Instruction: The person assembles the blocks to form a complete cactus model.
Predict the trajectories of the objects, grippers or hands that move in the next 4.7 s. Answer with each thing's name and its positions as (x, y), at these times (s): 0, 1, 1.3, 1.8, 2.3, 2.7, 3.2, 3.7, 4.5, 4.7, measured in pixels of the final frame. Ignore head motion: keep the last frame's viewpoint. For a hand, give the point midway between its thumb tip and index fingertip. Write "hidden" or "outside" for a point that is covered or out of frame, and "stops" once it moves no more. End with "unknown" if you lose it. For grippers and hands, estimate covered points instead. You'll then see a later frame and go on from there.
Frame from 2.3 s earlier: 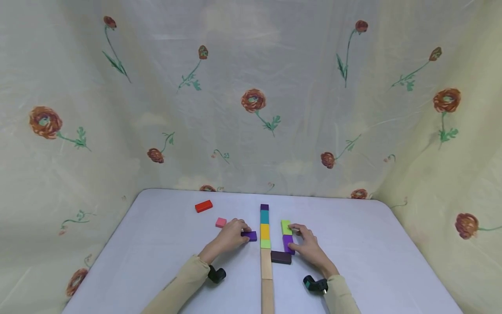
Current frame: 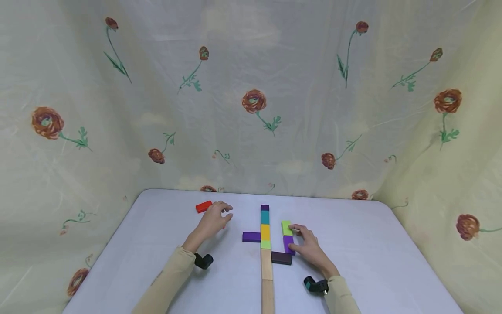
red rectangular block: (204, 207) (204, 207) (206, 205) (207, 204) (211, 204) (223, 205) (233, 209) (238, 216) (242, 224) (242, 224)
left hand: (239, 209) (213, 201) (213, 201) (214, 199) (219, 200) (230, 201) (240, 206) (245, 212) (248, 219) (248, 219)

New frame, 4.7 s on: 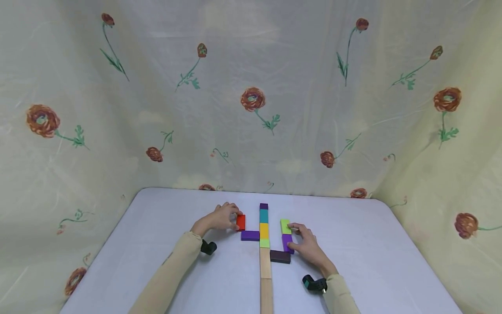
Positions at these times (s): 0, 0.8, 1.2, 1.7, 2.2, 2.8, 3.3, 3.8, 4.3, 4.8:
small pink square block: (220, 222) (220, 222) (220, 222) (220, 222) (220, 222) (224, 216) (234, 211) (241, 211) stops
left hand: (247, 218) (247, 219) (244, 208) (228, 214) (225, 216) (229, 211) (240, 206) (246, 206) stops

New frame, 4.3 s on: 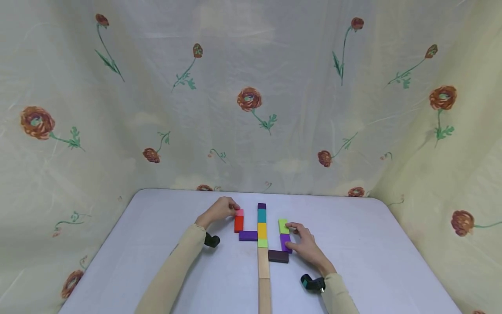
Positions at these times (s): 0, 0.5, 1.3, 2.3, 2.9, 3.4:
left hand: (244, 208) (245, 206) (264, 257) (270, 280) stops
right hand: (289, 229) (289, 229) (289, 229) (292, 230) (293, 250) (291, 253)

